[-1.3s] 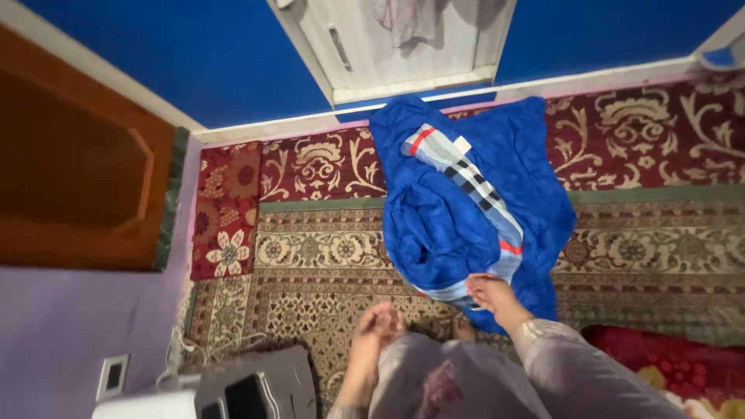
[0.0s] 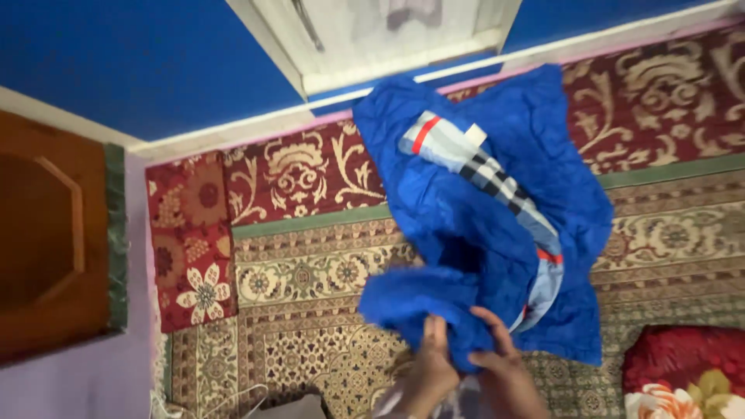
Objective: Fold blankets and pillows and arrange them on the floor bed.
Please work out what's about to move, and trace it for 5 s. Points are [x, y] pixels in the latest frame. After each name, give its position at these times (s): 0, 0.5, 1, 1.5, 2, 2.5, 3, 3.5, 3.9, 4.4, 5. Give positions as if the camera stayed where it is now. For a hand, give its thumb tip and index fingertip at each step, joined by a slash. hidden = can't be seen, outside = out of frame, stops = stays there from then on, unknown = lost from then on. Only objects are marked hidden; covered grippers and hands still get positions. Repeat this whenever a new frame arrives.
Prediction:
blue blanket with plaid lining: [483, 221] [525, 393] outside outside outside outside outside outside outside outside outside
left hand: [475, 347]/[445, 303] outside unknown
right hand: [470, 360]/[471, 313] outside outside outside outside outside outside unknown

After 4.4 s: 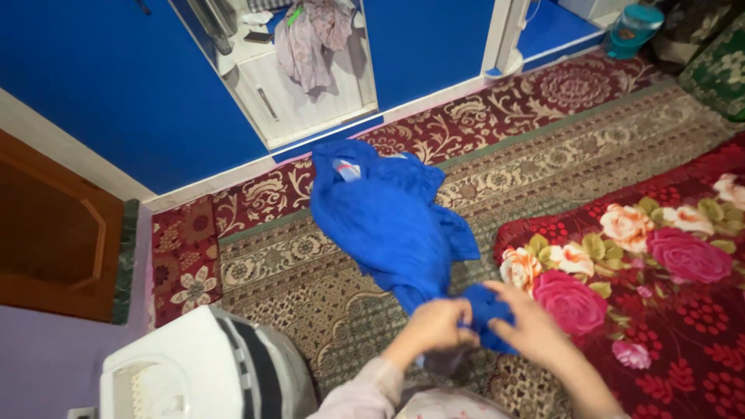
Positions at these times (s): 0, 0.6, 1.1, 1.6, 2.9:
blue blanket with plaid lining: [396, 239] [390, 249] [393, 251] [452, 256] [433, 221]
left hand: [478, 345]/[462, 322] [434, 357]/[437, 335] [422, 334]/[420, 319] [419, 278]/[414, 274] [496, 251]/[493, 233]
right hand: [494, 326]/[487, 284] [431, 365]/[429, 339] [429, 340]/[439, 342] [714, 307]/[655, 280] [511, 257]/[513, 235]

